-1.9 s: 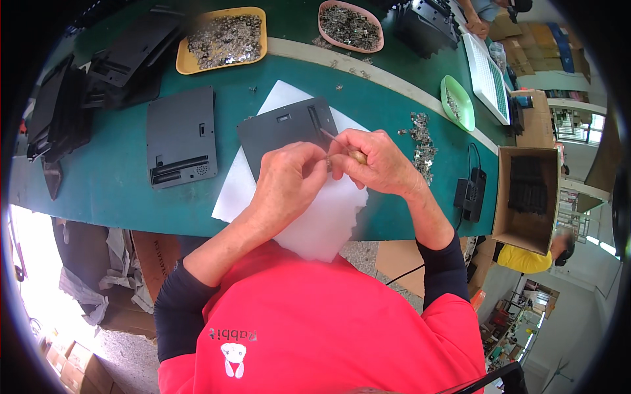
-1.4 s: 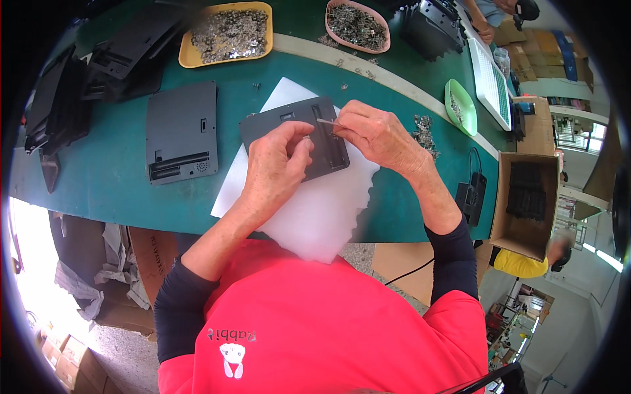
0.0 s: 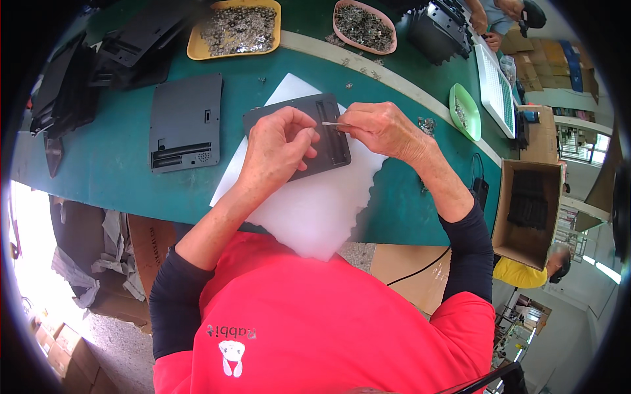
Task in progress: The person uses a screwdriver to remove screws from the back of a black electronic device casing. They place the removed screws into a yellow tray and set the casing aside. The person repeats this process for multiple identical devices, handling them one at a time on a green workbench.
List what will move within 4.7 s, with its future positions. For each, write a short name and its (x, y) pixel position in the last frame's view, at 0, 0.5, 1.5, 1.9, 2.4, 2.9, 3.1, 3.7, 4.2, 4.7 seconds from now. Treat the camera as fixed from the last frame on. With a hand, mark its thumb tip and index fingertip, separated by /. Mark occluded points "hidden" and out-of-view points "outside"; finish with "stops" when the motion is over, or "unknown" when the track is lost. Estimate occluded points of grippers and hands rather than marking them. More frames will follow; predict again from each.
black plastic casing panel: (297, 136) (297, 137) (320, 137) (323, 135) (322, 135) (313, 140) (307, 144) (310, 174) stops
small yellow-handled screwdriver: (340, 125) (333, 135) (328, 161) (324, 162) (325, 164) (327, 164) (330, 162) (368, 153) (333, 151) (329, 149)
left hand: (310, 130)/(312, 129) (309, 126)/(311, 125) (310, 99)/(308, 98) (308, 107)/(305, 102) (308, 111)/(308, 103) (307, 126)/(314, 105) (312, 125)/(315, 104) (306, 148)/(294, 123) (301, 157)/(318, 138) (302, 159)/(311, 140)
right hand: (351, 129)/(346, 126) (354, 135)/(348, 132) (344, 148)/(347, 136) (345, 153)/(338, 126) (343, 157)/(337, 131) (347, 162)/(339, 131) (349, 162)/(339, 130) (373, 170)/(366, 146) (349, 172)/(338, 143) (346, 173)/(333, 142)

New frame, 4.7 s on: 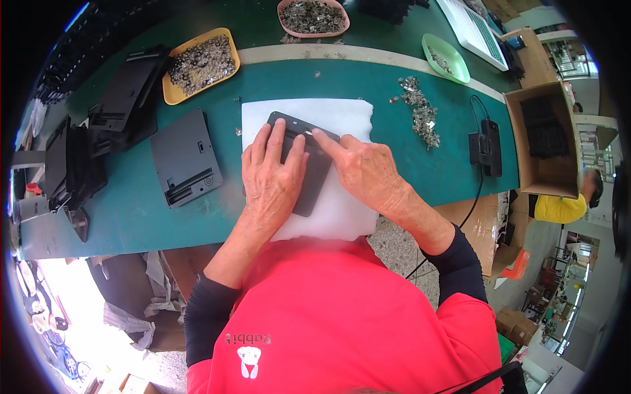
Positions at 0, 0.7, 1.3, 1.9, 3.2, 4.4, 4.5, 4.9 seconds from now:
black plastic casing panel: (296, 163) (294, 162) (293, 159) (287, 160) (288, 153) (305, 101) (291, 142) (282, 150)
small yellow-handled screwdriver: (319, 139) (316, 139) (308, 131) (285, 128) (320, 117) (339, 101) (345, 97) (331, 147)
left hand: (298, 156)/(299, 137) (300, 159)/(298, 139) (297, 151)/(299, 133) (293, 156)/(260, 124) (282, 142)/(253, 121) (291, 127)/(308, 109) (301, 171)/(317, 157) (305, 182)/(308, 172)
right hand: (343, 155)/(321, 132) (342, 154)/(321, 132) (320, 141)/(322, 139) (306, 147)/(285, 126) (331, 118)/(318, 109) (344, 106)/(330, 103) (346, 107)/(332, 106) (341, 150)/(340, 151)

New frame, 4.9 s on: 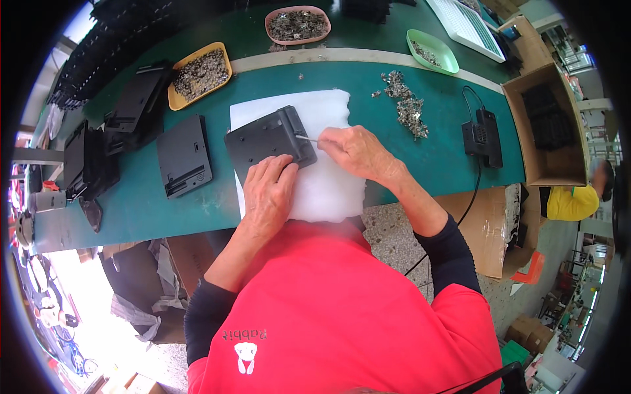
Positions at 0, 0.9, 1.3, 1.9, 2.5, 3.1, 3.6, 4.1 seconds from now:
small yellow-handled screwdriver: (315, 141) (307, 159) (305, 159) (296, 161) (304, 159) stops
left hand: (292, 175)/(293, 165) (296, 163)/(295, 155) (294, 163)/(293, 157) (287, 163)/(289, 157) (293, 161)/(293, 156) stops
right hand: (324, 143)/(325, 145) (319, 160)/(324, 163) (319, 164)/(322, 164) (316, 168)/(311, 166) (320, 164)/(320, 163) stops

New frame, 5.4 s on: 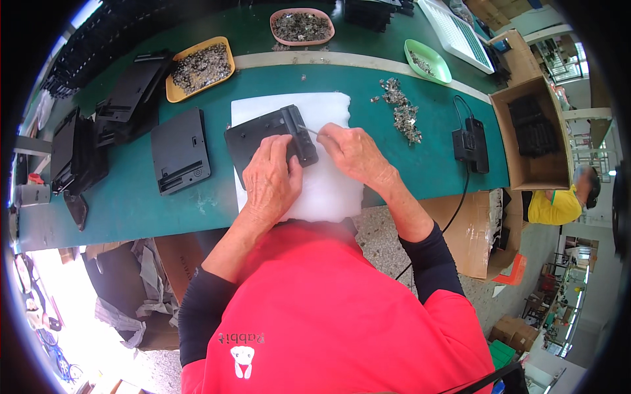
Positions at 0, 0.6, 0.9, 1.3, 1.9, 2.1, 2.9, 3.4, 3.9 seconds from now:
black plastic casing panel: (269, 144) (267, 142) (267, 141) (265, 141) (266, 139) (268, 137) (277, 139) (284, 145) (283, 145)
small yellow-handled screwdriver: (318, 135) (344, 127) (316, 159) (315, 161) (314, 161) (314, 162) (342, 148) (322, 143) (315, 106)
left hand: (292, 159)/(289, 139) (291, 154)/(290, 150) (294, 154)/(291, 151) (297, 155)/(291, 156) (298, 157)/(293, 159) (298, 157)/(293, 157) (303, 166)/(296, 140) stops
right hand: (323, 138)/(325, 138) (328, 134)/(324, 130) (322, 166)/(327, 164) (322, 165)/(327, 166) (332, 172)/(326, 165) (332, 173)/(327, 166) (332, 146)/(328, 135) (309, 146)/(308, 133) (302, 116)/(309, 114)

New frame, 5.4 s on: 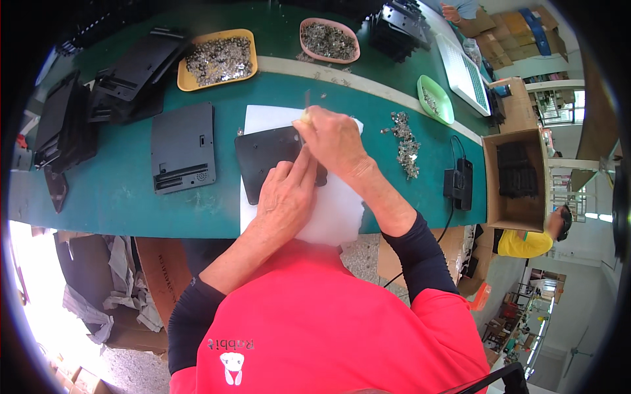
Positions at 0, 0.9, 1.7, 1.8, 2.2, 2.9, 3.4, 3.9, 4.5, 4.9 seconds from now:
black plastic casing panel: (278, 161) (289, 122) (388, 84) stops
black plastic casing panel: (183, 147) (183, 147) (183, 147) (183, 147) (183, 147) (183, 135) (309, 191) (305, 167) stops
small yellow-handled screwdriver: (307, 116) (328, 147) (402, 110) (397, 108) (408, 117) (406, 122) (380, 122) (377, 145) (329, 133) (330, 139)
small metal clip: hidden hidden hidden hidden hidden hidden hidden (354, 149) (335, 135) (321, 125)
left hand: (305, 188)/(311, 159) (302, 110)/(318, 95) (302, 150)/(307, 147) (285, 160)/(289, 157) (256, 170)/(260, 164) (202, 153)/(171, 130) (291, 231)/(326, 188) (279, 209)/(309, 198) (306, 205)/(319, 184) (307, 207)/(319, 186)
right hand: (301, 123)/(311, 122) (316, 146)/(301, 148) (395, 94)/(394, 97) (391, 93)/(392, 97) (399, 106)/(394, 107) (400, 125)/(399, 121) (383, 130)/(385, 127) (358, 152)/(358, 150) (320, 128)/(324, 123) (326, 134)/(327, 128)

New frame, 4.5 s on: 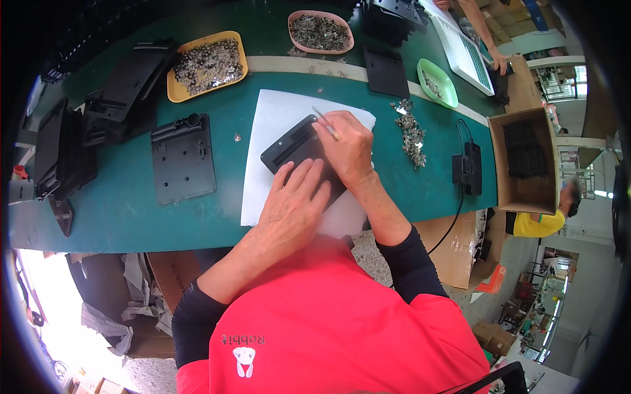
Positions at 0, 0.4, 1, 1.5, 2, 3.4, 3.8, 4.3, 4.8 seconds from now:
black plastic casing panel: (305, 163) (307, 163) (307, 161) (310, 162) (311, 163) (310, 167) (308, 164) (309, 167) (315, 171)
small yellow-handled screwdriver: (330, 129) (332, 135) (320, 133) (341, 123) (338, 109) (326, 133) (327, 129) (320, 136) (329, 135)
small metal clip: (336, 130) (321, 121) (319, 122) (321, 126) hidden hidden hidden hidden hidden
left hand: (313, 205)/(323, 183) (314, 207)/(324, 185) (318, 204)/(324, 185) (313, 206)/(327, 186) (313, 205)/(326, 186) (322, 173)/(317, 137) (318, 167)/(315, 132) (319, 168)/(320, 132) (307, 167)/(305, 147)
right hand: (320, 124)/(323, 119) (327, 130)/(327, 124) (323, 132)/(322, 126) (326, 122)/(330, 121) (320, 122)/(321, 117) (344, 154)/(330, 126) (345, 151)/(336, 131) (333, 158)/(331, 141) (343, 149)/(332, 130)

